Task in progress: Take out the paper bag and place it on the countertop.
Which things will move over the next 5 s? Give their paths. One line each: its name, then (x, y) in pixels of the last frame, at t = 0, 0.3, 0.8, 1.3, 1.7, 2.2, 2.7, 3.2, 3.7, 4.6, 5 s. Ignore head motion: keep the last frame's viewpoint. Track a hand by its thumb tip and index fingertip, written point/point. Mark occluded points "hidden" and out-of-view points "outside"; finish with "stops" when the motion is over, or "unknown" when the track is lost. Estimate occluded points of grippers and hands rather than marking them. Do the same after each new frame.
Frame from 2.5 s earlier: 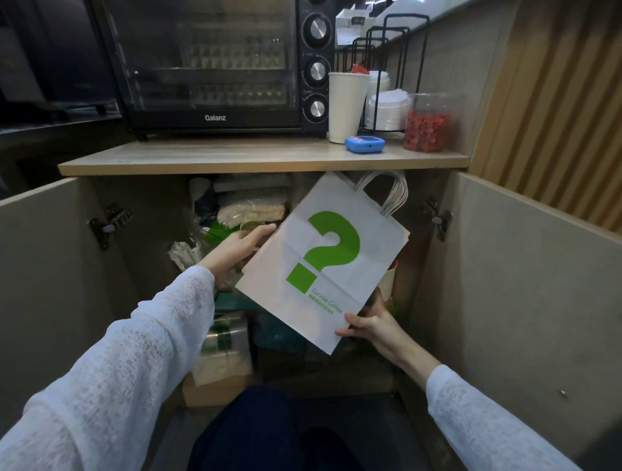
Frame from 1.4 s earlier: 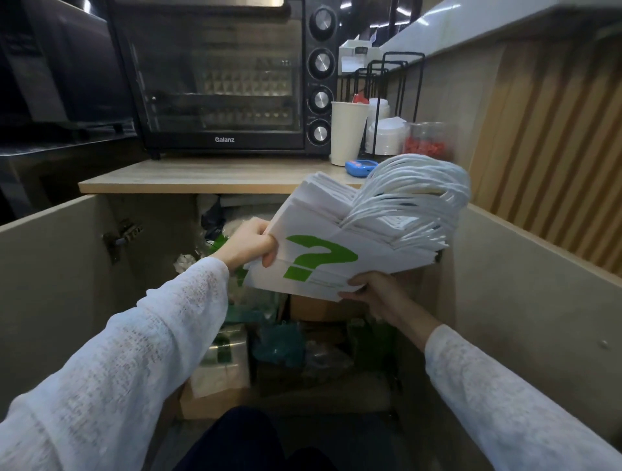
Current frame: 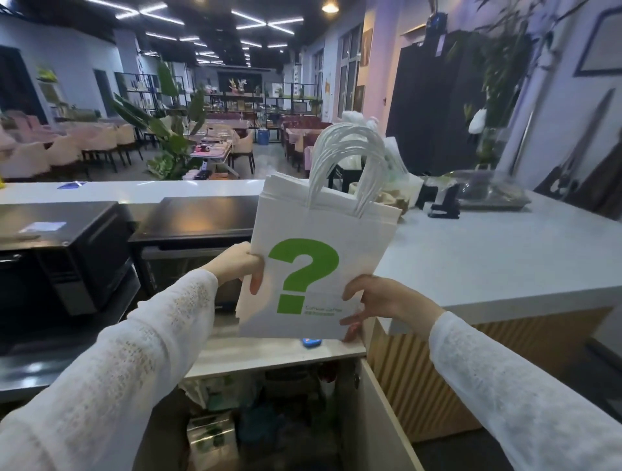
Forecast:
stack of white paper bags with green question mark: (316, 260) (335, 239) (380, 215) (452, 201) (495, 209) (514, 210) (499, 207) (495, 202) (495, 208) (498, 209) (511, 210)
left hand: (251, 284)/(259, 284) (270, 261)/(276, 264) (324, 224)/(328, 224) (412, 197)/(417, 191) (463, 204)/(460, 204) (492, 208)/(487, 206) (477, 193)/(472, 174) (476, 184)/(474, 173) (475, 203)/(466, 196) (467, 220)/(463, 217) (480, 233)/(475, 226)
right hand: (346, 302)/(333, 282) (364, 285)/(348, 265) (401, 252)/(392, 237) (475, 228)/(471, 220) (523, 231)/(515, 225) (541, 223)/(531, 222) (528, 205)/(514, 197) (520, 195)/(509, 186) (524, 197)/(520, 185) (478, 180)/(470, 166) (494, 177)/(490, 166)

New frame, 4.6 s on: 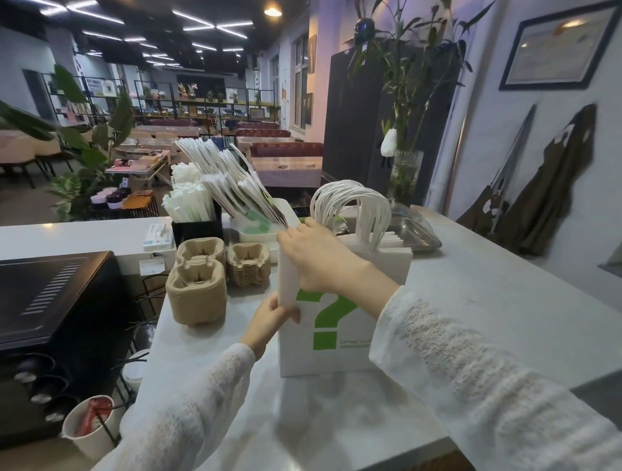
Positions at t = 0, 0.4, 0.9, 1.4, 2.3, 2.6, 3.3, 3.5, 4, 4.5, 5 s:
stack of white paper bags with green question mark: (338, 307) (354, 311) (322, 291) (309, 320) (316, 310) (327, 320) (325, 324) (327, 324) (324, 325) (327, 272) (340, 290)
left hand: (297, 322)/(304, 309) (316, 344)/(319, 323) (289, 267)/(287, 259) (285, 290)/(286, 274) (275, 302)/(270, 271) (290, 317)/(281, 280) (291, 307)/(281, 276) (298, 290)/(296, 267) (333, 305)/(339, 288) (313, 264)/(313, 247) (312, 300)/(316, 280)
right hand: (298, 267)/(285, 243) (323, 262)/(314, 245) (367, 247)/(377, 233) (342, 299)/(346, 277) (359, 285)/(379, 271) (371, 306)/(382, 278) (364, 302)/(384, 274) (367, 304)/(384, 278) (368, 304)/(388, 286) (362, 306)/(373, 304) (369, 295)/(371, 272)

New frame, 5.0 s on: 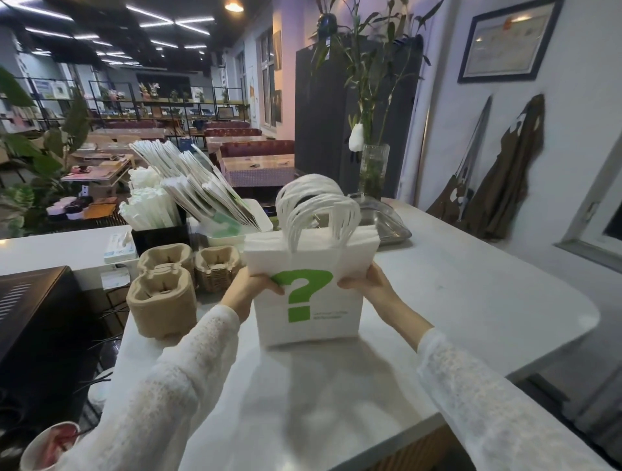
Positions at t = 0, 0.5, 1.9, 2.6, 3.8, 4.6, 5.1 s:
stack of white paper bags with green question mark: (310, 288) (308, 287) (305, 194) (267, 173) (238, 185) (239, 190) (241, 191)
left hand: (281, 300)/(285, 280) (278, 285)/(281, 265) (280, 204)/(283, 195) (250, 187)/(249, 179) (239, 187)/(228, 183) (232, 184)/(227, 157) (233, 187)/(229, 165)
right hand: (339, 291)/(341, 267) (341, 318)/(340, 289) (348, 221)/(341, 219) (305, 177)/(310, 172) (246, 231)/(253, 212) (252, 232)/(253, 206) (239, 209)/(244, 181)

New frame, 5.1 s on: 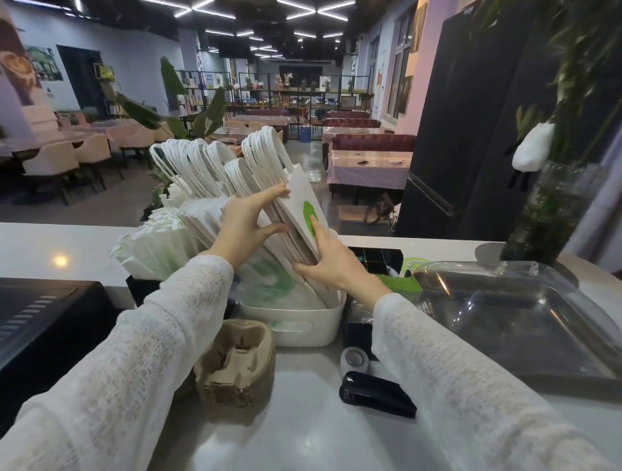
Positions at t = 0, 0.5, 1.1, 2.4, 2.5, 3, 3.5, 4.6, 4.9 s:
stack of white paper bags with green question mark: (299, 238) (306, 236) (292, 240) (296, 238) (295, 237) (306, 242) (306, 251) stops
left hand: (288, 229)/(288, 190) (303, 230)/(306, 191) (287, 243)/(286, 204) (289, 230)/(281, 190) (291, 233)/(283, 189) (280, 238)/(277, 192) (266, 273)/(271, 239) outside outside
right hand: (292, 264)/(313, 214) (308, 269)/(317, 218) (301, 281)/(308, 231) (313, 283)/(318, 264) (312, 282)/(320, 267) (329, 278)/(340, 251) (349, 295)/(351, 275) outside outside

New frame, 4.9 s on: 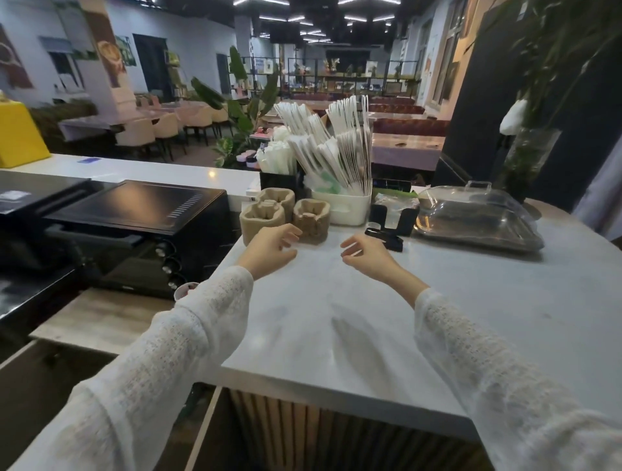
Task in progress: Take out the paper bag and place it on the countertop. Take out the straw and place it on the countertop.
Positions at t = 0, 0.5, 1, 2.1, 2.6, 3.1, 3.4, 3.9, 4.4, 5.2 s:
bundle of white paper-wrapped straws: hidden hidden hidden hidden (92, 360) (92, 360) (92, 360) (118, 357) (129, 349) (131, 350)
left hand: (290, 253)/(297, 238) (209, 286)/(217, 268) (14, 340)/(31, 320) outside outside/(5, 356) (58, 384)/(64, 364) (88, 379)/(87, 378) (115, 373)/(114, 359) (127, 363)/(121, 345) (126, 359)/(118, 343)
right hand: (344, 258)/(341, 249) (274, 286)/(271, 276) (132, 323)/(137, 312) (19, 335)/(26, 332) (38, 373)/(56, 358) (85, 382)/(101, 367) (105, 381)/(113, 371) (123, 377)/(133, 360) (121, 364)/(141, 340) (126, 365)/(137, 347)

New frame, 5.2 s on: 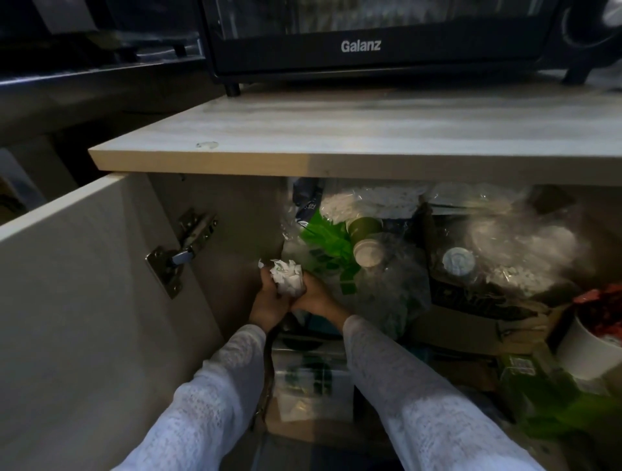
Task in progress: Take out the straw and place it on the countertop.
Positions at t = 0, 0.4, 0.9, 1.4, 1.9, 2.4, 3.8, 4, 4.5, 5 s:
bundle of white paper-wrapped straws: (287, 281) (283, 284) (292, 278) (293, 271) (312, 257) (362, 247) (446, 322) (457, 328) (476, 322) (509, 331)
left hand: (290, 294)/(263, 265) (285, 299)/(267, 276) (288, 294)/(277, 276) (295, 290)/(279, 268) (319, 287)/(300, 255) (368, 295)/(348, 244) (465, 307)/(442, 278) (494, 319)/(471, 284) (493, 400)/(459, 302) (524, 425)/(499, 361)
right hand: (286, 311)/(292, 276) (282, 317)/(286, 281) (293, 313)/(294, 272) (289, 298)/(290, 267) (311, 285)/(312, 253) (349, 287)/(353, 249) (439, 335)/(447, 294) (455, 338)/(471, 291) (494, 314)/(499, 281) (544, 353)/(523, 324)

